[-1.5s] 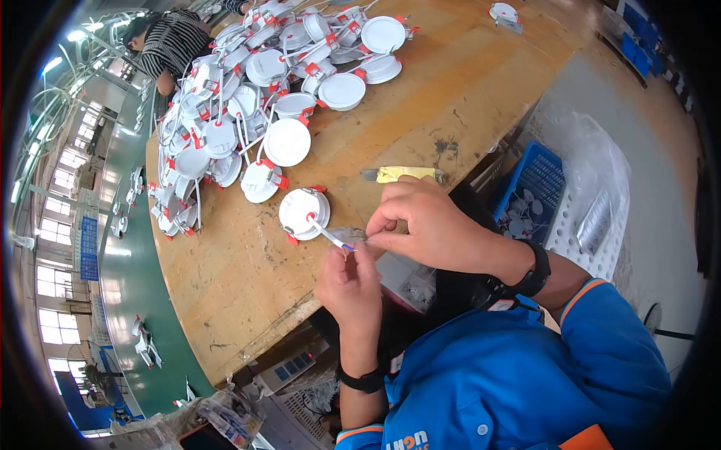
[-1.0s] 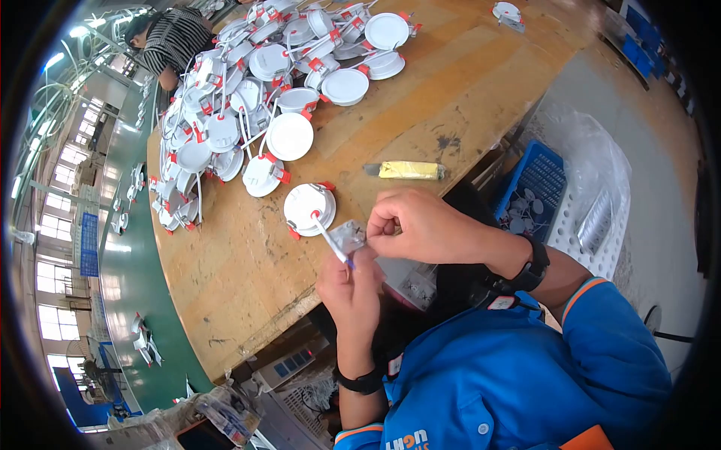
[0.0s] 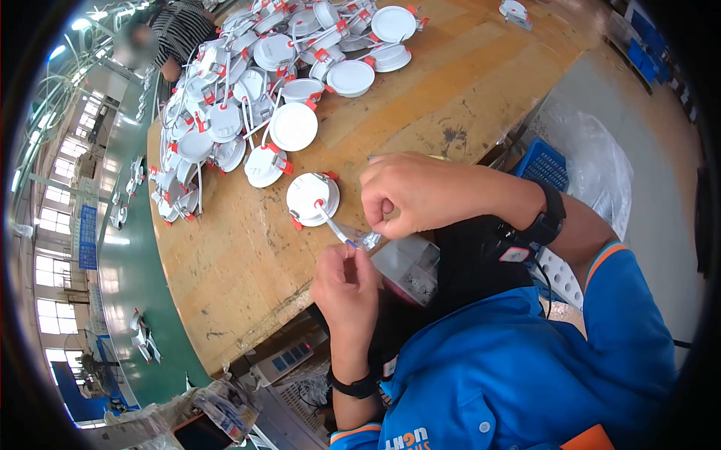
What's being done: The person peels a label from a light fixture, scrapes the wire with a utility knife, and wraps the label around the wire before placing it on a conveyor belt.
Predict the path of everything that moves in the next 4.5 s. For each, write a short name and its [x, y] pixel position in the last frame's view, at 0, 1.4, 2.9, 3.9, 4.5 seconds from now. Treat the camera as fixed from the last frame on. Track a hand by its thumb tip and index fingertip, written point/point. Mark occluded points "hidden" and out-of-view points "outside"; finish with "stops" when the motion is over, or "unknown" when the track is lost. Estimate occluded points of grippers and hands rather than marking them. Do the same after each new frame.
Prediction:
white round downlight with red clips and wire: [312, 199] [310, 183] [294, 191] [281, 203] [281, 203]
silver label: [363, 237] [358, 192] [270, 235] [339, 174] [331, 185]
left hand: [354, 248]/[354, 252] [368, 204]/[357, 205] [347, 206]/[346, 209] [326, 212]/[317, 213] [308, 224]/[305, 221]
right hand: [383, 229]/[386, 218] [493, 30]/[484, 19] [313, 238]/[298, 218] [378, 174]/[367, 163] [365, 177]/[368, 178]

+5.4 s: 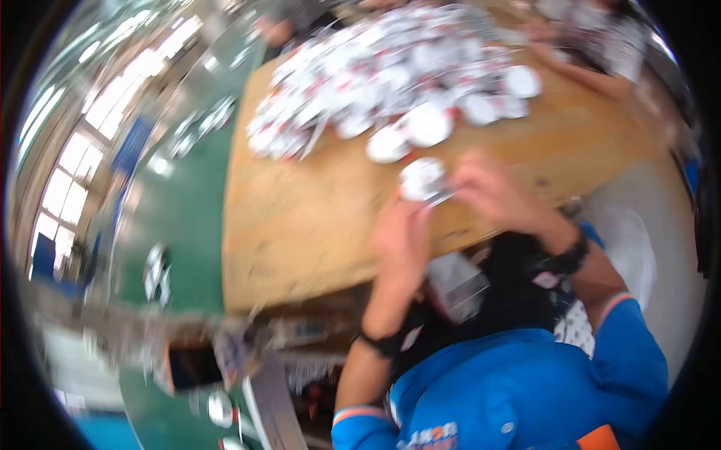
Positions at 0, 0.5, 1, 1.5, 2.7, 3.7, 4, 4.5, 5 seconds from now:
white round downlight with red clips and wire: [422, 180] [433, 170] [436, 172] [434, 176] [428, 176] [438, 177] [457, 161] [477, 151] [489, 159]
silver label: [437, 197] [445, 189] [432, 195] [422, 200] [404, 214] [415, 205] [463, 196] [496, 178] [516, 169]
left hand: [424, 206]/[421, 204] [440, 198]/[440, 199] [442, 203]/[441, 197] [438, 206]/[439, 208] [391, 232]/[394, 223] [396, 228]/[395, 222] [440, 222]/[442, 212] [450, 213]/[451, 207] [469, 187]/[471, 171]
right hand: [461, 193]/[463, 187] [470, 202]/[469, 187] [462, 201]/[464, 198] [465, 195]/[469, 190] [511, 125]/[513, 121] [465, 180]/[466, 174] [510, 178]/[509, 173] [527, 170]/[523, 161] [545, 155]/[538, 137]

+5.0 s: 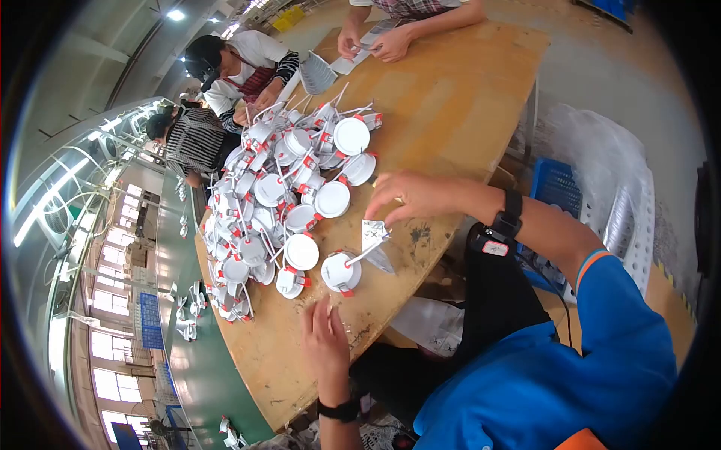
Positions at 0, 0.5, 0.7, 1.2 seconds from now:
white round downlight with red clips and wire: [341, 271] [342, 274] [346, 274] [358, 267]
left hand: [335, 309]/[328, 298] [349, 272]/[348, 263] [342, 276]/[341, 263] [236, 345]/[237, 331]
right hand: [387, 228]/[369, 218] [380, 189]/[376, 182] [397, 189]/[393, 185] [434, 186]/[430, 183]

